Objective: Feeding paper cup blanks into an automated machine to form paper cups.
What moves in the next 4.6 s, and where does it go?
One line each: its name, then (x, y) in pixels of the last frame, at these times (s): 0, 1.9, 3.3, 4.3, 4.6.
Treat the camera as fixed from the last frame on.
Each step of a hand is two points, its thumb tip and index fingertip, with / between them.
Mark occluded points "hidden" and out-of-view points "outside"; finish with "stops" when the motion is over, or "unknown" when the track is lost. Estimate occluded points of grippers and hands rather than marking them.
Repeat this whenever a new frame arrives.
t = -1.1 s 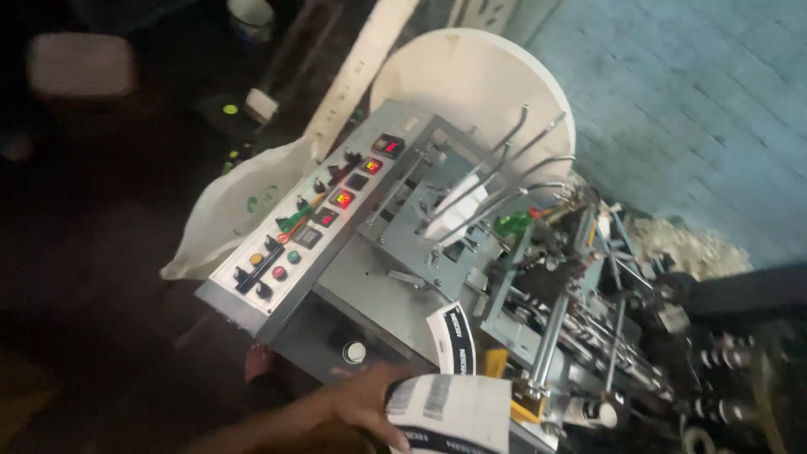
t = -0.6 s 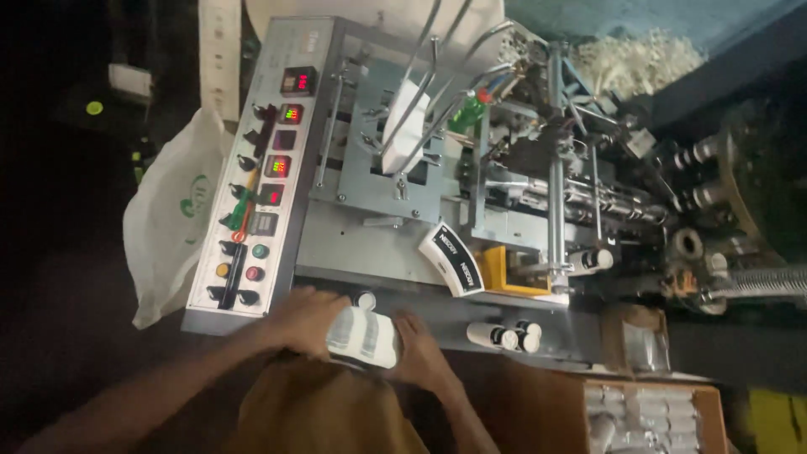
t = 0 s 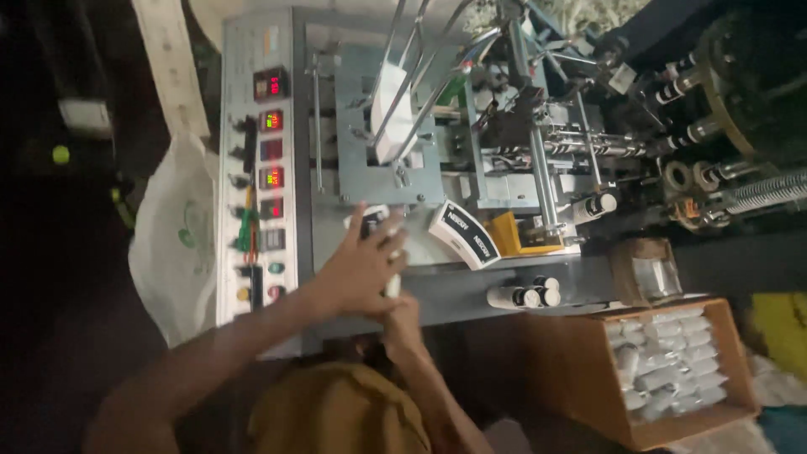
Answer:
stack of paper cup blanks: (382, 252) (346, 295) (385, 266) (390, 276) (461, 225)
right hand: (373, 296)/(365, 294) (364, 338)/(357, 280) (389, 298)/(437, 229) (392, 311)/(428, 239) (463, 249)/(500, 209)

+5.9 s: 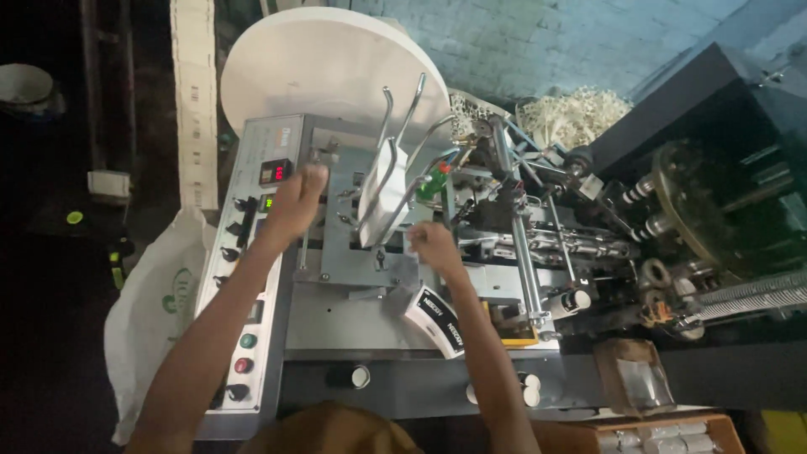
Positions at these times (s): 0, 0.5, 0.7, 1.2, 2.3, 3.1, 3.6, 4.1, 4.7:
stack of black-and-white Nescafe cup blanks: (438, 323) (438, 323) (439, 341) (443, 345) (454, 354) (448, 351) (453, 356) stops
small bunch of Nescafe cup blanks: hidden hidden hidden hidden (393, 349) (380, 370) (400, 365) (360, 341) (381, 363)
left hand: (323, 177)/(323, 180) (361, 316)/(362, 300) (357, 345)/(358, 326) (401, 370)/(397, 341) (402, 363)/(403, 335) (384, 373)/(382, 345) (413, 394)/(419, 351) (359, 332)/(349, 292) (371, 370)/(370, 327)
right hand: (411, 239)/(407, 232) (419, 259)/(419, 246) (448, 326)/(456, 309) (458, 375)/(473, 356) (409, 390)/(418, 379) (460, 380)/(473, 365) (405, 419)/(409, 376) (397, 395)/(406, 374) (390, 395)/(403, 380)

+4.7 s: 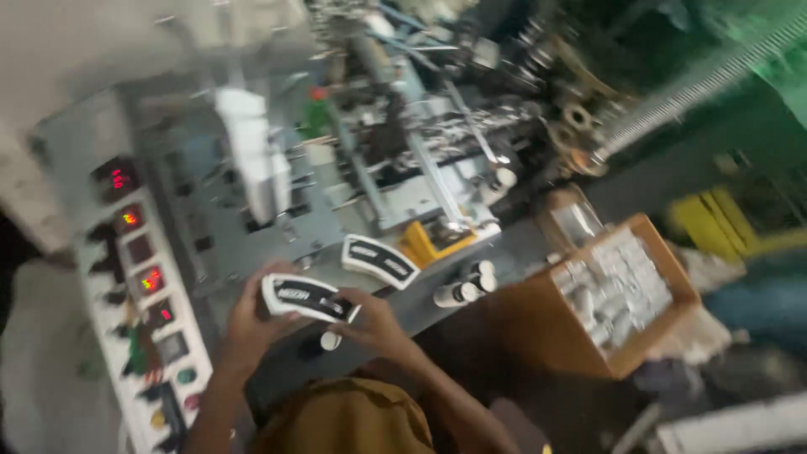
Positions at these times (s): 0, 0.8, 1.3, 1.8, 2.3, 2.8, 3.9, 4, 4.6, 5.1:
stack of black-and-white Nescafe cup blanks: (381, 261) (368, 248) (388, 249) (388, 249) (379, 251) (360, 268) (360, 268) (360, 268) (366, 270) (360, 278)
small bunch of Nescafe cup blanks: (310, 299) (270, 311) (317, 288) (281, 302) (301, 306) (307, 299) (297, 313) (298, 308) (297, 320) (324, 307)
left hand: (299, 310)/(281, 271) (272, 315)/(267, 284) unknown
right hand: (334, 323)/(341, 305) (380, 274)/(380, 258) (335, 338)/(320, 303) (325, 332)/(317, 306) (396, 277)/(395, 258) (341, 347)/(325, 308) (343, 336)/(357, 329) (341, 332)/(352, 320) (373, 298)/(373, 271) (362, 337)/(348, 293)

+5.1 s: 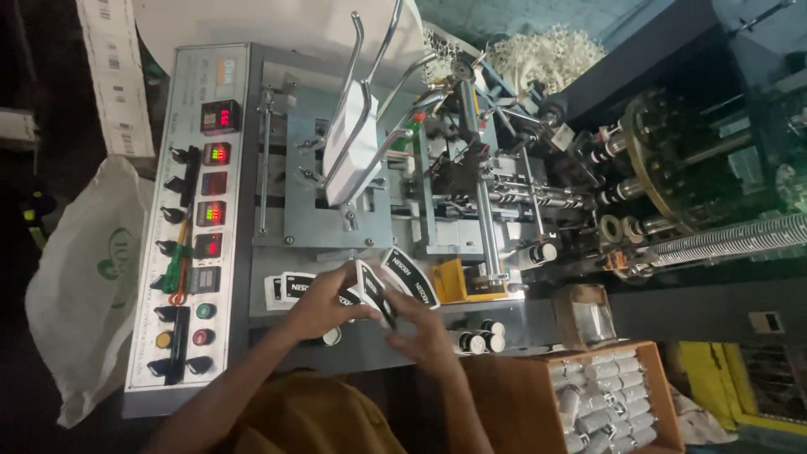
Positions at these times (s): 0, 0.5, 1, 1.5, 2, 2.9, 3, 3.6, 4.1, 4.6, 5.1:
small bunch of Nescafe cup blanks: (366, 293) (346, 282) (336, 289) (361, 290) (335, 283) (361, 292) (358, 284) (333, 277) (353, 283) (346, 290) (366, 291)
left hand: (375, 312)/(374, 262) (353, 304)/(342, 233) (339, 302)/(334, 267) (373, 315)/(378, 271) (336, 307)/(316, 230) (373, 318)/(379, 276) (370, 310)/(375, 275) (327, 277)/(319, 235) (348, 301)/(334, 234) (343, 293)/(338, 260) (379, 316)/(380, 273)
right hand: (387, 333)/(390, 288) (355, 312)/(366, 294) (417, 296)/(430, 283) (370, 336)/(370, 297) (348, 313)/(359, 291) (367, 336)/(369, 297) (366, 332)/(373, 302) (350, 322)/(360, 295) (357, 316)/(368, 298) (419, 300)/(429, 289) (369, 341)/(375, 298)

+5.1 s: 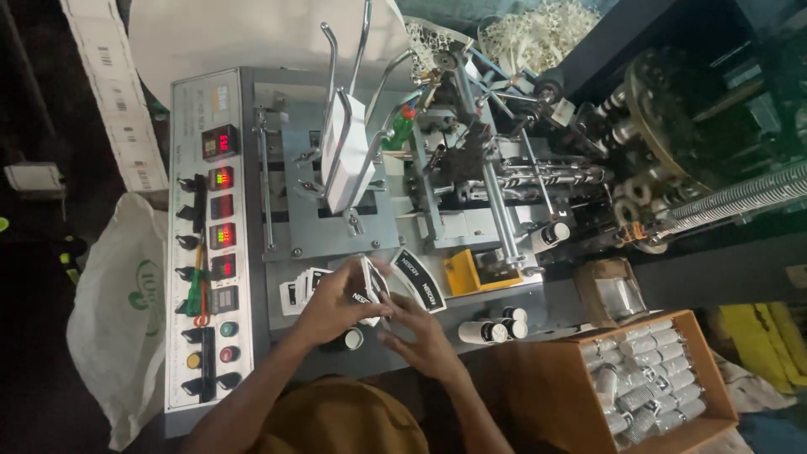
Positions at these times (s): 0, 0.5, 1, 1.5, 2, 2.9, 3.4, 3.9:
stack of black-and-white Nescafe cup blanks: (417, 280) (417, 280) (421, 267) (425, 277) (427, 282) (419, 279) (381, 292) (378, 292)
small bunch of Nescafe cup blanks: (369, 288) (349, 288) (346, 288) (346, 294) (368, 287) (349, 290) (313, 284) (313, 284)
left hand: (386, 311)/(384, 269) (357, 297)/(331, 221) (355, 292)/(349, 255) (376, 301)/(370, 264) (385, 312)/(388, 272) (357, 305)/(350, 263) (386, 302)/(364, 242) (388, 318)/(386, 262)
right hand: (381, 337)/(383, 295) (365, 311)/(374, 294) (426, 294)/(441, 286) (433, 301)/(444, 295) (377, 338)/(379, 301) (422, 303)/(439, 279) (389, 369)/(392, 303) (378, 345)/(386, 299)

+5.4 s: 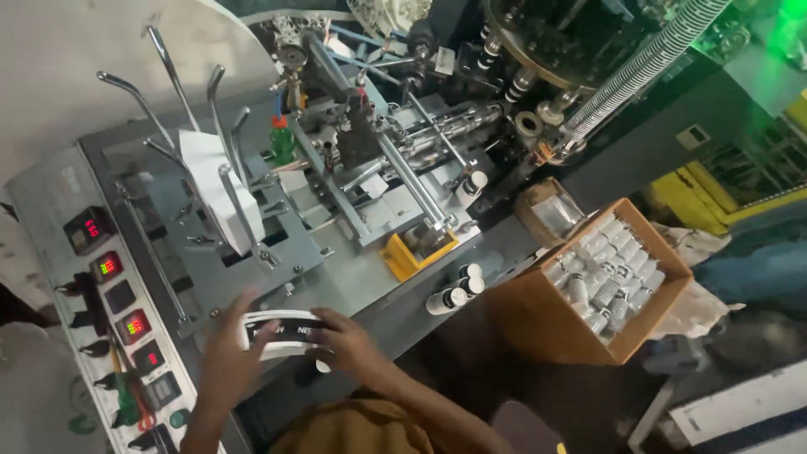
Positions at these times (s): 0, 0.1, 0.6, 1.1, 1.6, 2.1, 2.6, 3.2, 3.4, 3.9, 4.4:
stack of black-and-white Nescafe cup blanks: (285, 333) (282, 335) (265, 357) (278, 328) (321, 290) (322, 291) (255, 377) (278, 374) (263, 368) (235, 297) (322, 298)
left hand: (273, 330)/(257, 293) (274, 334)/(270, 306) (237, 371)/(232, 330) (262, 337)/(236, 311) (322, 320)/(297, 242) (306, 295)/(259, 209) (273, 399)/(242, 366) (278, 380)/(276, 368) unknown
right hand: (308, 350)/(312, 326) (304, 351)/(307, 326) (304, 365)/(278, 326) (310, 342)/(290, 300) (322, 318)/(330, 274) (320, 312)/(331, 269) (278, 379)/(239, 340) (238, 360)/(225, 361) (265, 318)/(228, 320) (335, 345)/(332, 291) (353, 345)/(344, 314)

